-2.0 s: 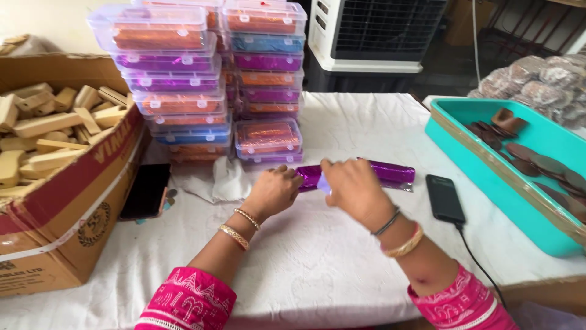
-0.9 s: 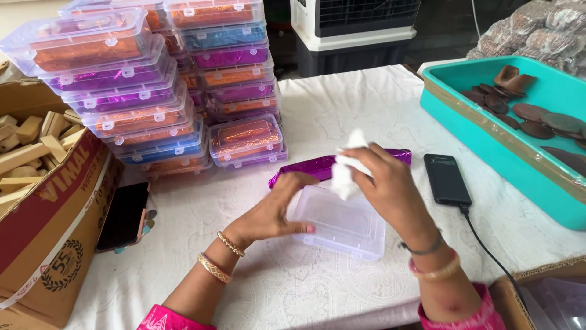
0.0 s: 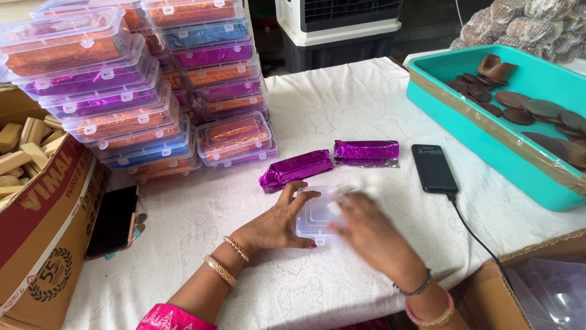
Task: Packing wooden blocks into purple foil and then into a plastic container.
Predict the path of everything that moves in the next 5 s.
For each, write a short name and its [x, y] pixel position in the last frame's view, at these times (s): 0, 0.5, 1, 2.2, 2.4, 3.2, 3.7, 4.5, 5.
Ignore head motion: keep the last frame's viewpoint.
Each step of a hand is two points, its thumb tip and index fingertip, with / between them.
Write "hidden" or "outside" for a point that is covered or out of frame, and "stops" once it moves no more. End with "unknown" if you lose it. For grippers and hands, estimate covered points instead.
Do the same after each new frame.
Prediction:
clear plastic hinged container: [337, 216] [346, 214] [352, 209] [372, 208] [370, 208] [362, 208] [348, 202] [354, 203] [354, 203]
white wiping cloth: [342, 195] [375, 189] [383, 187] [414, 160] [387, 172] [372, 200] [371, 208] [326, 209] [202, 146]
left hand: [313, 254]/[319, 193] [313, 255]/[319, 191] [315, 248]/[308, 175] [326, 269]/[321, 178] [328, 268]/[321, 178] [331, 264]/[323, 179] [324, 258]/[316, 175] [318, 231]/[315, 209] [203, 162]/[198, 151]
right hand: [329, 229]/[336, 200] [364, 223]/[363, 187] [376, 232]/[367, 195] [395, 175]/[403, 155] [377, 187]/[389, 152] [367, 220]/[364, 214] [355, 227]/[371, 230] [331, 228]/[327, 210] [388, 191]/[387, 191]

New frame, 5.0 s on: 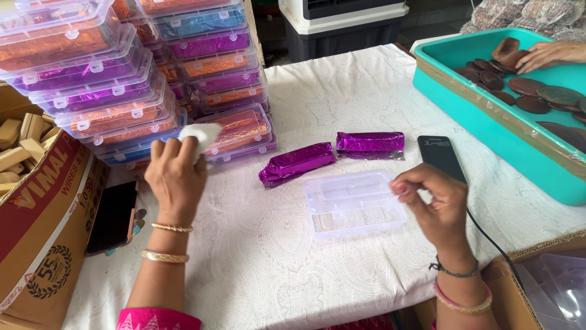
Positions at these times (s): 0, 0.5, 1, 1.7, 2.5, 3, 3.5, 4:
clear plastic hinged container: [354, 204] [356, 207] [340, 200] [311, 203] [311, 196] stops
white wiping cloth: [200, 138] [187, 167] [175, 198] stops
left hand: [202, 155]/[196, 143] [203, 177]/[188, 177] [272, 176]/[268, 168] [272, 175]/[255, 161] stops
right hand: [394, 185]/[393, 185] [384, 231]/[370, 186] [374, 157]/[378, 152] [365, 170]/[354, 132] [365, 159]/[357, 130] [370, 168]/[370, 155] [366, 156]/[369, 152] [365, 157]/[367, 153]

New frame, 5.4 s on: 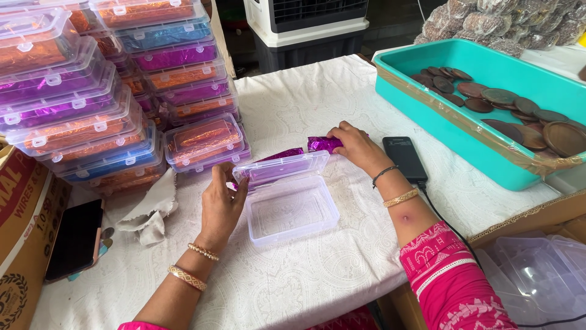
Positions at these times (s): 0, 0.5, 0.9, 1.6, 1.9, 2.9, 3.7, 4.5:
clear plastic hinged container: [288, 200] [291, 198] [291, 197] [291, 200] [291, 201] [289, 195] [293, 191] [327, 169]
purple foil-wrapped packet: [334, 145] [338, 146] [342, 147] [339, 170] [307, 193] [285, 203] [329, 174] [329, 174]
left hand: [247, 179]/[231, 168] [246, 177]/[228, 174] [245, 176]/[228, 176] [244, 176]/[226, 176] [244, 176]/[227, 176] [245, 176]/[230, 175] [246, 177]/[233, 176] [280, 188]/[272, 156]
right hand: [335, 153]/[329, 138] [335, 151]/[334, 141] [335, 153]/[332, 135] [333, 176]/[319, 155] [302, 203]/[290, 183] [288, 208]/[287, 204] [306, 135]/[314, 127] [350, 119]/[346, 123]

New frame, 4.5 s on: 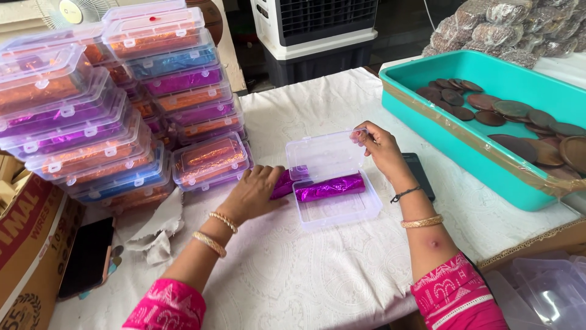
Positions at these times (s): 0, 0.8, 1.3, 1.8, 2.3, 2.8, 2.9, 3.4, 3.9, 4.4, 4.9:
purple foil-wrapped packet: [279, 184] [282, 186] [282, 185] [274, 185] [305, 191] [351, 202] [352, 202] [354, 202] [350, 202] stops
left hand: [286, 203]/[278, 170] [286, 203]/[282, 184] [284, 197]/[282, 187] [273, 198]/[269, 179] [293, 204]/[290, 186] [344, 213]/[344, 194] [349, 215]/[348, 197] [345, 206]/[343, 200] [331, 226]/[319, 225] [325, 205]/[315, 205] [316, 196]/[306, 197]
right hand: [357, 133]/[353, 136] [361, 133]/[356, 139] [361, 132]/[356, 139] [362, 130]/[356, 142] [363, 130]/[356, 143] [362, 130]/[354, 144] [362, 130]/[354, 144] [364, 130]/[355, 144] [367, 131]/[359, 149] [365, 134]/[366, 147] [364, 149]/[379, 163]

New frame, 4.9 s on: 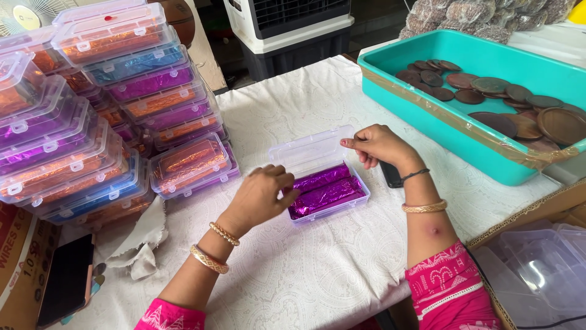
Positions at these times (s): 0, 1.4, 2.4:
clear plastic hinged container: [319, 179] [314, 174] [285, 146]
purple foil-wrapped packet: [319, 179] [311, 166] [284, 138]
purple foil-wrapped packet: [327, 196] [318, 178] [286, 152]
left hand: [297, 193]/[287, 195] [302, 207]/[302, 191] [273, 171]/[276, 151]
right hand: [342, 142]/[359, 154] [333, 163]/[331, 148] [317, 159]/[312, 134]

